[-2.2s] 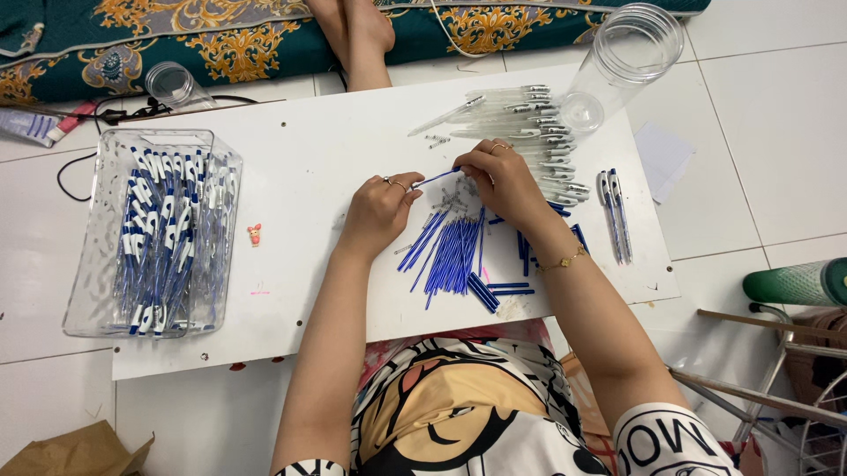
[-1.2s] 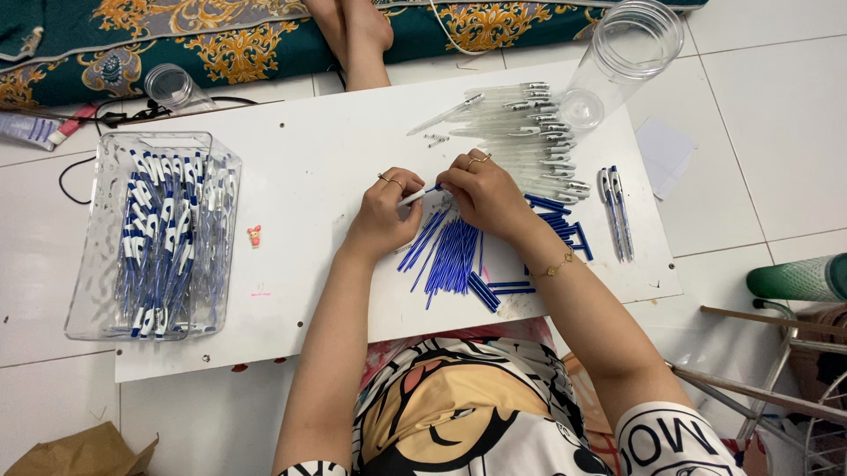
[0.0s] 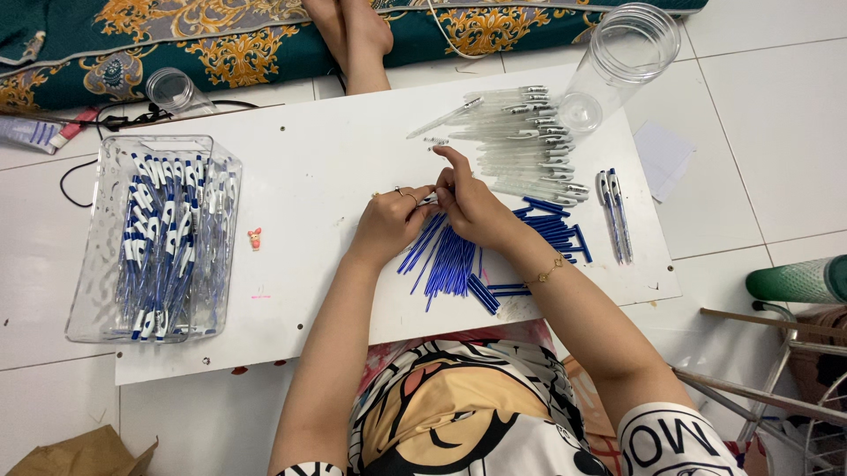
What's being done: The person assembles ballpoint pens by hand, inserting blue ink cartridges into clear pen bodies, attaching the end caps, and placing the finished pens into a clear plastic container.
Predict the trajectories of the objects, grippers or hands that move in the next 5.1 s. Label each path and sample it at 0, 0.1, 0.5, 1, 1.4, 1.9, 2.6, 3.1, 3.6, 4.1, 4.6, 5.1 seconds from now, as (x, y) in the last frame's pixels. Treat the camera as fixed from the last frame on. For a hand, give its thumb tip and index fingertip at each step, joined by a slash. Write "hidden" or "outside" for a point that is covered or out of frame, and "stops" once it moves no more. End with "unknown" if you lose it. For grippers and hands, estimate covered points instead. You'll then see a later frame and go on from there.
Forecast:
clear pen body with white clip: (416, 202) (415, 202) (407, 194) (415, 198) (421, 209) (417, 209) (189, 208) hidden hidden hidden hidden hidden
blue end cap: hidden hidden (434, 182) (436, 193) (445, 206) (445, 198) hidden hidden hidden hidden hidden hidden
left hand: (431, 204)/(432, 190) (432, 202)/(433, 190) (423, 191)/(421, 179) (431, 198)/(430, 185) (443, 209)/(443, 198) (441, 205)/(443, 196) (191, 199)/(177, 185) (180, 191)/(177, 177) (442, 228)/(441, 202) (429, 209)/(433, 192) (425, 219)/(416, 216) (428, 222)/(423, 219)
right hand: (445, 189)/(433, 151) (444, 189)/(431, 157) (446, 178)/(441, 172) (440, 189)/(435, 187) (444, 213)/(443, 204) (447, 205)/(447, 198) (470, 172)/(468, 167) (477, 166)/(483, 164) (475, 182)/(477, 179) (491, 165)/(491, 155) (485, 169)/(487, 164) (457, 182)/(459, 181)

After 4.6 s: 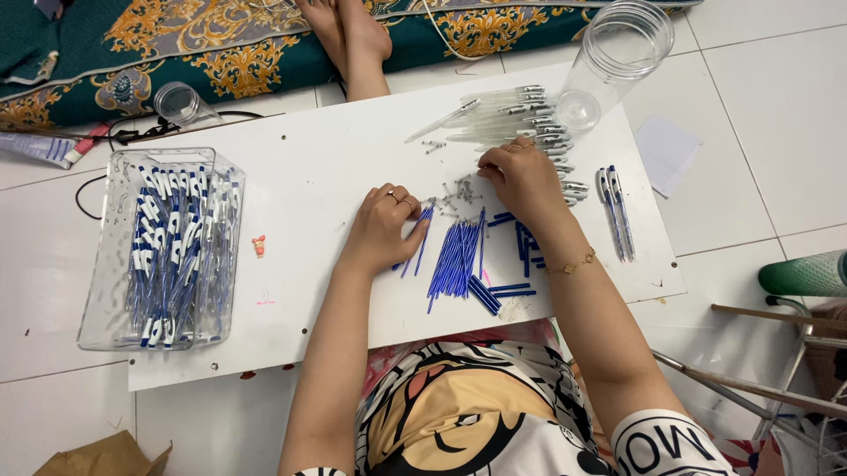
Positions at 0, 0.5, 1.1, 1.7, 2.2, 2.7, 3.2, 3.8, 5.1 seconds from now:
blue ink cartridge: hidden hidden hidden (431, 227) (427, 228) (425, 212) (423, 196) (424, 198) (416, 191)
left hand: (424, 222)/(415, 220) (427, 225)/(422, 222) (433, 223)/(423, 223) (443, 232)/(428, 219) (434, 228)/(425, 224) (435, 226)/(427, 226) (419, 198)/(406, 205) (419, 197)/(407, 205) (415, 197)/(409, 197)
right hand: (483, 170)/(485, 165) (455, 185)/(456, 183) (454, 182)/(455, 180) (460, 180)/(454, 175) (453, 195)/(450, 188) (453, 198)/(450, 191) (446, 179)/(447, 173) (444, 185)/(445, 179) (501, 154)/(502, 142)

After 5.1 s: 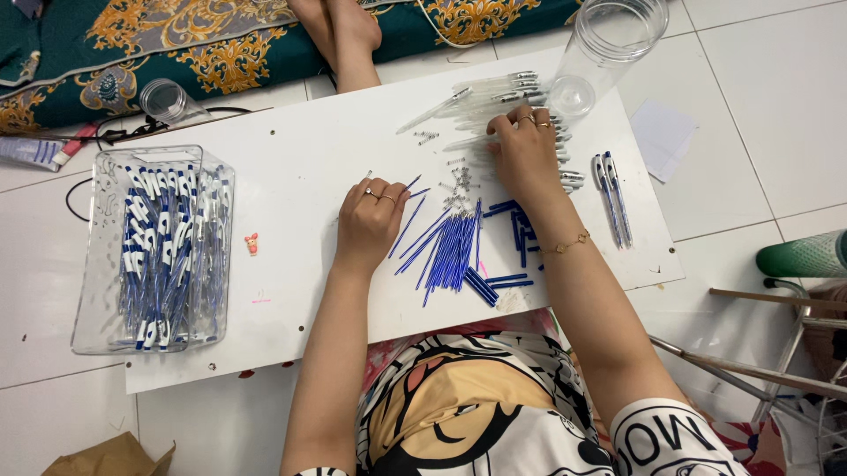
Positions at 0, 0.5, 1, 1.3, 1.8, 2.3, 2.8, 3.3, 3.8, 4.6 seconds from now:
clear pen body with white clip: hidden (500, 132) (470, 153) (461, 165) (465, 165) (425, 171) (436, 183) (320, 155) (301, 167) (290, 169)
blue ink cartridge: (409, 185) (388, 170) (420, 199) (425, 205) (431, 210) (392, 192) (411, 202) (336, 195) (324, 188) (323, 188)
left hand: (408, 191)/(402, 191) (386, 179)/(387, 177) (423, 211)/(421, 210) (430, 221)/(427, 222) (430, 226)/(429, 228) (386, 183)/(391, 195) (416, 200)/(420, 205) (323, 173)/(341, 176) (315, 177)/(318, 167) (310, 178)/(313, 167)
right hand: (494, 144)/(495, 132) (487, 130)/(488, 127) (516, 118)/(503, 124) (502, 122)/(489, 131) (501, 122)/(488, 129) (461, 144)/(451, 148) (445, 173)/(443, 168) (505, 202)/(499, 193) (484, 197)/(490, 196) (490, 207)/(492, 203)

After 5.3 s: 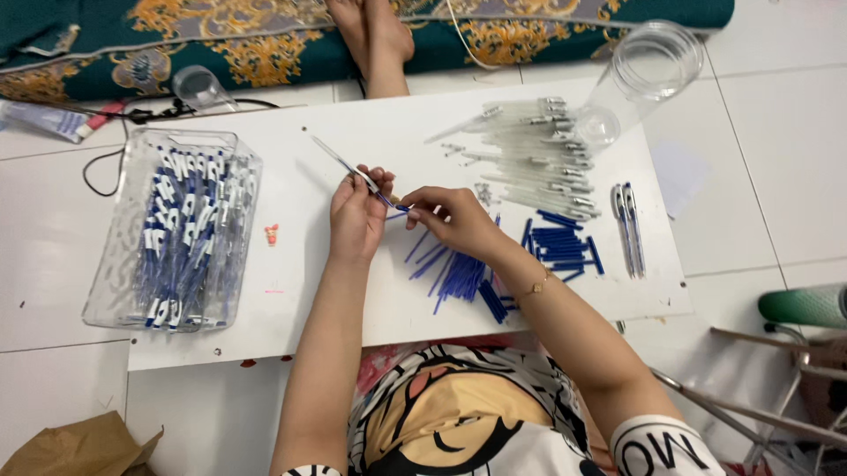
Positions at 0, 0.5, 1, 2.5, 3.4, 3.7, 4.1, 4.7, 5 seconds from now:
clear pen body with white clip: (344, 164) (347, 161) (375, 160) (368, 163) (326, 154) (78, 104) (176, 327) stops
blue end cap: (404, 208) (402, 209) (414, 199) (419, 189) (375, 176) (294, 248) (169, 359) stops
small metal spring: (396, 181) (396, 181) (396, 181) (396, 181) (396, 181) (396, 181) (396, 168) (396, 149) (397, 139)
left hand: (357, 175)/(366, 168) (360, 175)/(369, 167) (393, 177)/(398, 174) (392, 173)/(396, 168) (346, 164)/(358, 163) (123, 160)/(123, 179) (312, 122)/(304, 113) (321, 126)/(324, 135) (394, 140)/(394, 140)
right hand: (409, 213)/(399, 206) (408, 209)/(401, 214) (415, 199)/(404, 205) (425, 193)/(419, 182) (439, 168)/(434, 184) (449, 159)/(443, 182) (453, 161)/(448, 181) (474, 149)/(472, 147) (486, 154)/(478, 134)

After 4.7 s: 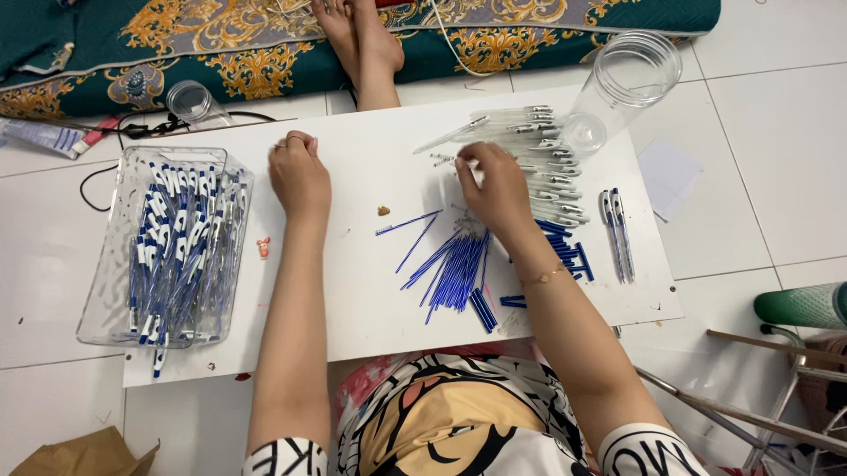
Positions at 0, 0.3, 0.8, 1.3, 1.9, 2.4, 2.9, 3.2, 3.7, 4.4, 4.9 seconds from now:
clear pen body with white clip: hidden hidden (480, 169) (505, 159) (474, 167) (458, 168) (459, 169) (460, 167) (460, 164) (448, 161) (395, 176)
small metal spring: (365, 153) (381, 156) hidden hidden hidden hidden hidden hidden hidden hidden hidden
left hand: (308, 140)/(312, 149) (379, 153)/(380, 153) (369, 158)/(374, 157) (413, 178)/(414, 178) (437, 193)/(436, 189) (424, 187)/(424, 188) (421, 186)/(423, 183) (421, 186)/(422, 182) (417, 181)/(418, 178) (407, 173)/(410, 172) (345, 164)/(361, 165)
right hand: (459, 160)/(458, 158) (474, 164)/(464, 144) (475, 174)/(476, 167) (546, 133)/(546, 126) (516, 146)/(515, 138) (504, 147)/(499, 144) (509, 147)/(504, 144) (511, 146)/(505, 144) (516, 146)/(505, 145) (498, 146)/(488, 151) (438, 192)/(443, 197)

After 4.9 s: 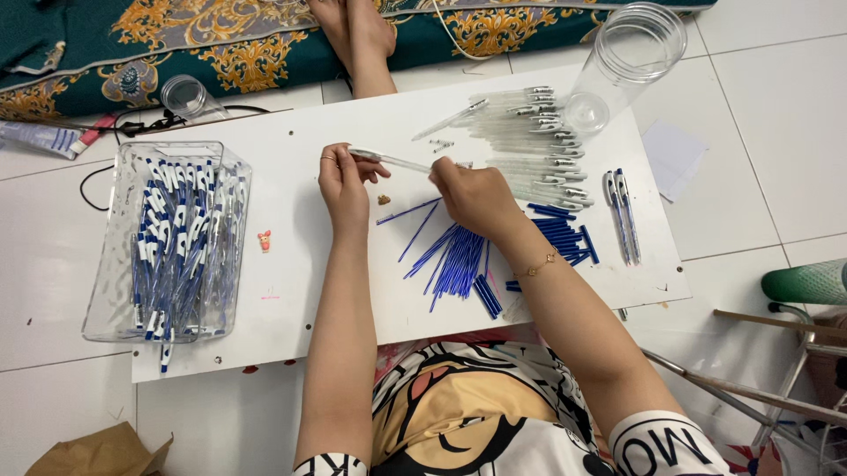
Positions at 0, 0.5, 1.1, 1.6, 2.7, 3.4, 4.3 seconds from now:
clear pen body with white clip: (390, 160) (383, 183) (358, 193) (365, 196) (413, 200) stops
blue ink cartridge: (409, 210) (409, 210) (405, 218) (416, 205) (466, 139) (468, 138) (453, 150)
left hand: (340, 149)/(356, 150) (340, 153)/(355, 151) (327, 148)/(338, 150) (337, 146)/(347, 150) (420, 179)/(430, 184) (423, 178)/(431, 181) (430, 177)/(433, 180)
right hand: (434, 175)/(439, 179) (410, 204)/(414, 192) (427, 203)/(429, 199) (444, 198)/(442, 193) (435, 162)/(436, 165) (436, 161)/(436, 164) (427, 179)/(428, 172)

